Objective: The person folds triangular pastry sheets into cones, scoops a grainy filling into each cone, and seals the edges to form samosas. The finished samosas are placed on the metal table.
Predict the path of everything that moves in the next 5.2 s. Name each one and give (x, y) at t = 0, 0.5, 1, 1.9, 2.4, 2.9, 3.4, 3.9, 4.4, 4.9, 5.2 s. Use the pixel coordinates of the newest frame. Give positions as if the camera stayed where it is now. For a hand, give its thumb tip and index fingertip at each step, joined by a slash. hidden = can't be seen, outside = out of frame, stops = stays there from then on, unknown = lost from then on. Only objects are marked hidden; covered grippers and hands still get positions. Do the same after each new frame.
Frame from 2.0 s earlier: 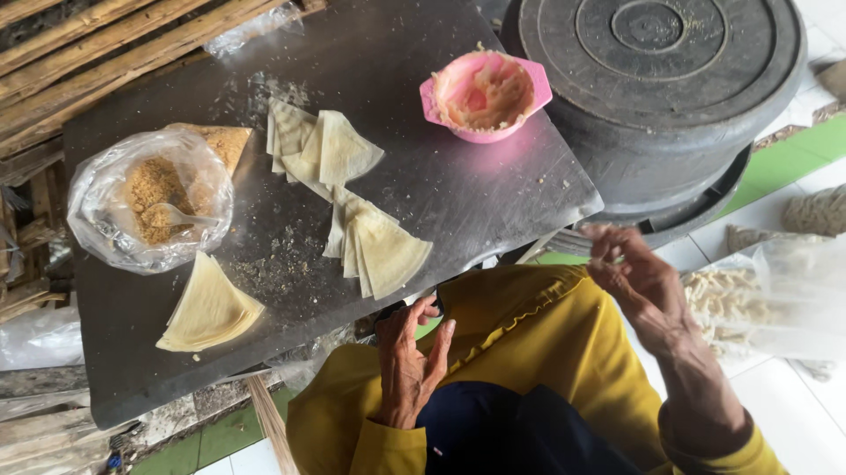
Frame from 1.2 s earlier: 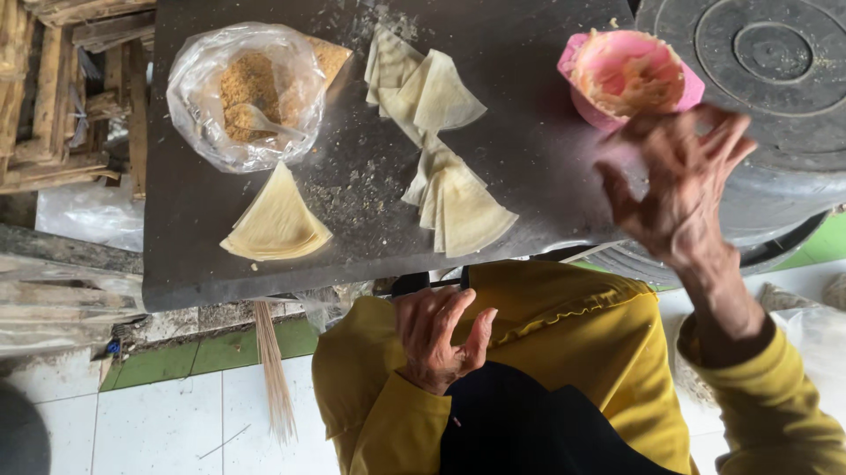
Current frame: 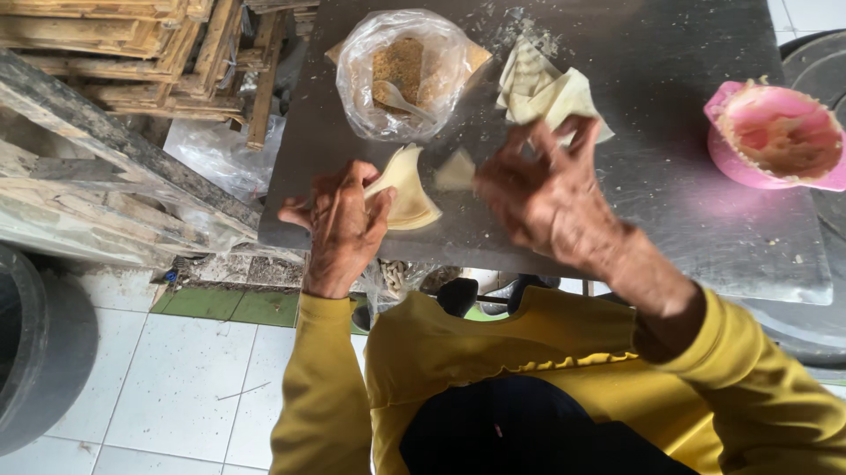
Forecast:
white plastic spoon: (402, 102) (402, 102) (402, 102) (417, 83) (448, 78) (518, 187) (505, 204) (415, 62) (386, 85) stops
triangular pastry sheet: (457, 172) (468, 213) (479, 211) (479, 211) (479, 211) (479, 211) (479, 211) (479, 211) (484, 211) (475, 207) (470, 203)
left hand: (391, 196)/(374, 184) (352, 183)/(319, 163) (456, 242)/(440, 248) (455, 239)/(437, 238) (460, 240)/(442, 231) (455, 246)/(432, 226) (450, 242)/(445, 230) (469, 247)/(450, 238) (462, 240)/(457, 237) (475, 241)/(470, 232) (471, 242)/(467, 233)
right hand: (498, 207)/(496, 191) (492, 254)/(481, 242) (465, 161)/(456, 148) (445, 78)/(433, 78) (493, 66)/(485, 71) (571, 179)/(560, 172) (558, 201)/(555, 204) (443, 87)/(412, 52) (531, 222)/(531, 209) (496, 233)/(496, 216) (490, 246)/(482, 218)

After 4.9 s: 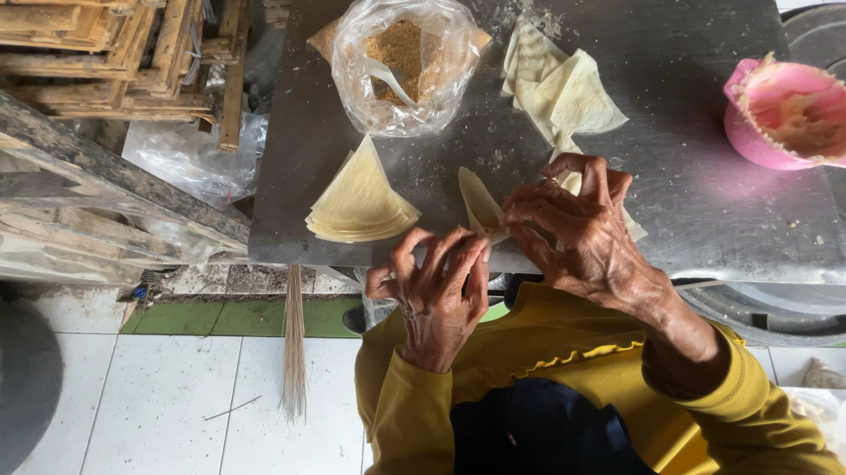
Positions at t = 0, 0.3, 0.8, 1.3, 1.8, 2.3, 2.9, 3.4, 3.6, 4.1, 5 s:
triangular pastry sheet: (482, 210) (477, 206) (470, 203) (470, 202) (469, 203) (469, 203) (469, 202) (467, 200) (466, 202) (463, 201) (458, 196)
left hand: (488, 248)/(483, 239) (485, 250)/(481, 240) (472, 239)/(465, 228) (464, 230)/(464, 213) (465, 234)/(464, 225) (460, 230)/(465, 222) (465, 230)/(465, 216) (459, 231)/(462, 216) (460, 228)/(460, 213) (456, 223)/(455, 210) (453, 218)/(449, 203)
right hand: (512, 238)/(511, 220) (506, 253)/(498, 223) (481, 251)/(476, 223) (477, 236)/(481, 217) (482, 249)/(485, 221) (476, 229)/(483, 215) (485, 235)/(469, 211) (481, 230)/(481, 216) (471, 226)/(481, 210) (478, 227)/(467, 206) (467, 207)/(464, 190)

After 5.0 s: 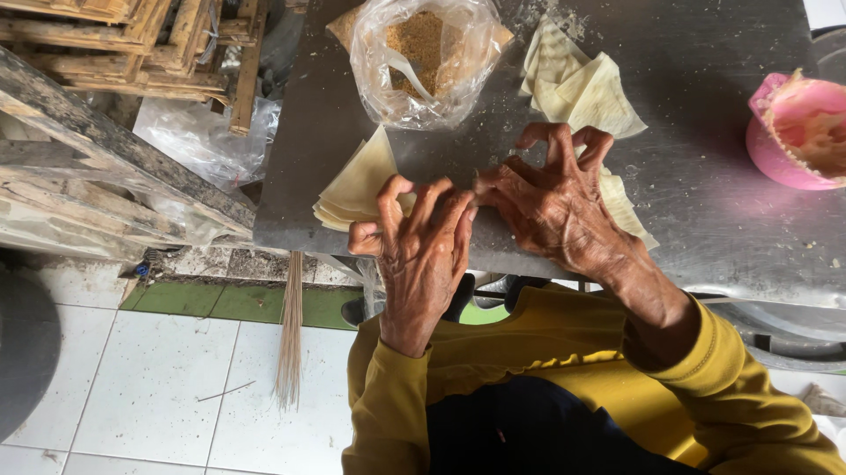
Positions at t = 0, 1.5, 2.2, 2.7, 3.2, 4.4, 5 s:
white plastic spoon: (407, 71) (407, 71) (407, 71) (407, 71) (407, 71) hidden (425, 76)
triangular pastry sheet: (475, 194) (420, 154) (421, 161) stops
triangular pastry sheet: (627, 216) (627, 216) (612, 220) (692, 88) (488, 200) (510, 211) (510, 211)
left hand: (470, 215)/(467, 199) (437, 222)/(416, 197) (583, 278)/(581, 236) (583, 276)/(579, 237) (525, 274)/(503, 252) (498, 278)/(452, 235) (502, 283)/(463, 239)
right hand: (485, 204)/(484, 187) (432, 164)/(432, 126) (635, 237)/(650, 227) (767, 88)/(757, 80) (496, 245)/(507, 214) (446, 113)/(450, 107) (436, 70)/(431, 80)

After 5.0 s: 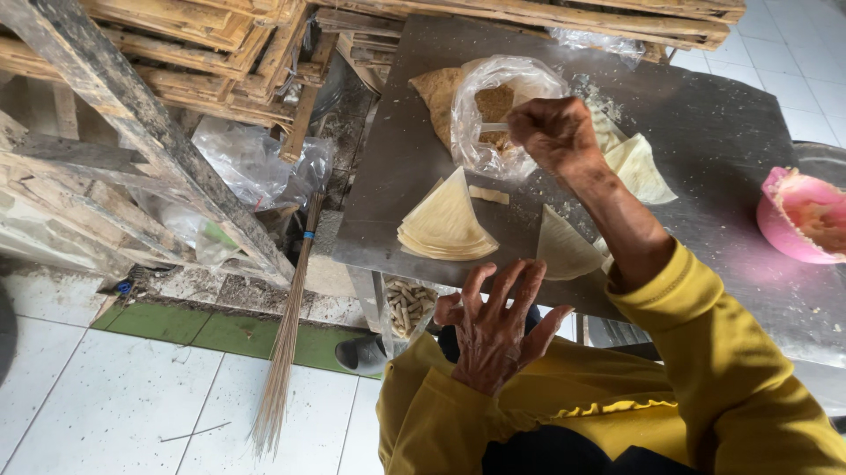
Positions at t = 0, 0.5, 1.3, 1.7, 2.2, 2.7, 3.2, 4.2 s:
white plastic spoon: (497, 127) (544, 131) (598, 255) (608, 254) (502, 137) stops
left hand: (568, 310)/(538, 267) (570, 303)/(535, 264) (548, 281)/(539, 274) (548, 277)/(531, 267) (565, 288)/(545, 267) (583, 292)/(569, 269) (571, 282)/(570, 266) (567, 276)/(568, 258)
right hand: (511, 123)/(506, 130) (595, 125)/(581, 127) (665, 257)/(650, 253) (681, 282)/(661, 269) (553, 159)/(539, 126) (610, 271)/(617, 262) (593, 279)/(587, 261) (577, 287)/(583, 260)

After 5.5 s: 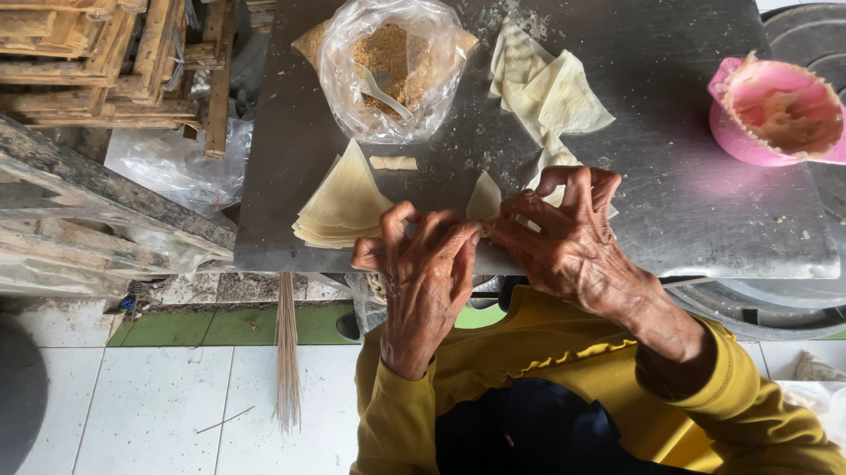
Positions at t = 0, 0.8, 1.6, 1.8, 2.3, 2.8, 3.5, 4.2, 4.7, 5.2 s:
triangular pastry sheet: (484, 203) (482, 201) (481, 197) (478, 198) (479, 198) (476, 199) (474, 160) (416, 155) (394, 152) (394, 152)
left hand: (476, 242)/(479, 224) (474, 232)/(473, 219) (472, 227)/(470, 210) (472, 223)/(470, 205) (469, 220)/(464, 206) (442, 210)/(446, 180) (367, 234)/(324, 228) (362, 252)/(316, 247) (376, 252)/(330, 244) (537, 278)/(521, 253)
right hand: (497, 248)/(494, 229) (491, 241)/(495, 221) (491, 222)/(494, 204) (492, 222)/(488, 203) (489, 224)/(488, 203) (493, 219)/(491, 201) (458, 193)/(469, 125) (429, 165)/(411, 156) (460, 175)/(445, 158) (575, 251)/(583, 235)

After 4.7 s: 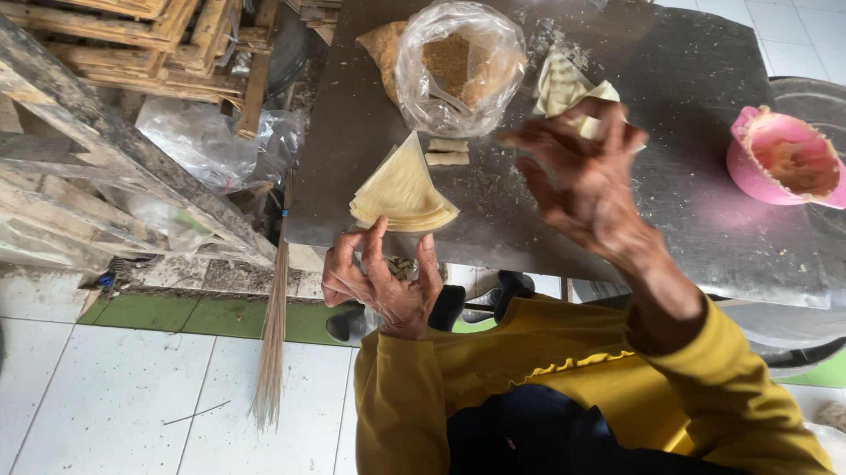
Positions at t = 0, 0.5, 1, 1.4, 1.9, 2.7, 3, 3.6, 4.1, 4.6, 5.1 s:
white plastic spoon: (447, 99) (447, 99) (447, 99) (447, 99) (447, 99) (446, 92) (445, 70) (484, 84) (446, 98) (509, 103) (537, 197)
triangular pastry sheet: (607, 212) (601, 217) (634, 150) (512, 151) (502, 205) stops
left hand: (428, 237)/(386, 224) (579, 275)/(566, 250) (582, 259)/(568, 219) (497, 229)/(475, 201) (497, 253)/(476, 224) (503, 255)/(471, 225) (504, 254)/(473, 225) (498, 252)/(467, 221) (502, 251)/(463, 217) (497, 243)/(462, 216) (484, 235)/(468, 217)
right hand: (517, 172)/(508, 155) (610, 256)/(620, 241) (659, 143)/(668, 130) (544, 157)/(521, 140) (495, 121)/(488, 118) (455, 88)/(467, 99) (469, 58)/(466, 78) (538, 69)/(526, 74) (472, 88)/(459, 87) (568, 94)/(553, 97) (593, 197)/(579, 191)

